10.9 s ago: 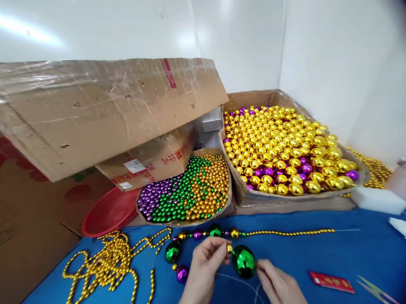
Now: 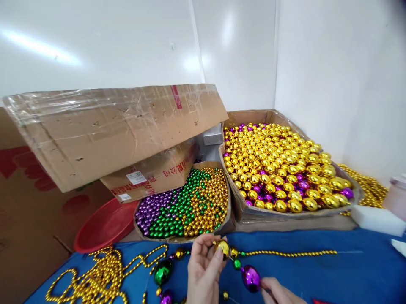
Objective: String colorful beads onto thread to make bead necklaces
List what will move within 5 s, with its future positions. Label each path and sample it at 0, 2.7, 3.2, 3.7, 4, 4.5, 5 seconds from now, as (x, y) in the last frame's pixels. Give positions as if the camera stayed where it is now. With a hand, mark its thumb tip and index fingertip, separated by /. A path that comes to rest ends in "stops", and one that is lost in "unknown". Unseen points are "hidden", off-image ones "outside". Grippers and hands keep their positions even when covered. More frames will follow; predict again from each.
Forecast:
multicolored bead necklace strand: (180, 253) (180, 253) (180, 253) (180, 253) (180, 253) (196, 250) (198, 252)
large green oval bead: hidden (211, 300) (211, 300) (211, 300) (211, 300) (214, 301) (186, 296)
large purple bead: hidden hidden (260, 300) (268, 292) (273, 274) hidden hidden
large gold bead: (223, 249) (229, 265) (253, 285) (276, 285) (277, 290) (298, 278) (282, 293)
long beading needle with thread: hidden (235, 272) (249, 268) (264, 249) (266, 238) (309, 222) (287, 236)
left hand: (222, 249)/(213, 240) (218, 252)/(215, 248) (248, 260)/(247, 263) (251, 249)/(247, 236) outside/(282, 264) outside/(266, 303) outside/(228, 292)

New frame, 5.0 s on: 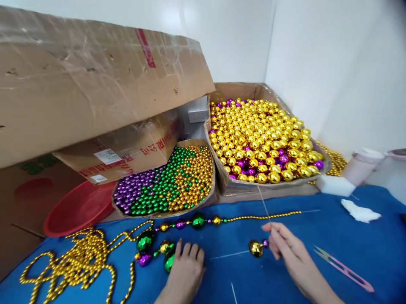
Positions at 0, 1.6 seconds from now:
multicolored bead necklace strand: (181, 225) (173, 232)
large green oval bead: (170, 262) (151, 266)
large gold bead: (256, 248) (199, 263)
long beading needle with thread: (264, 203) (273, 202)
left hand: (207, 265)/(210, 253) (189, 273)/(190, 255)
right hand: (273, 230)/(264, 230) (276, 228)/(271, 223)

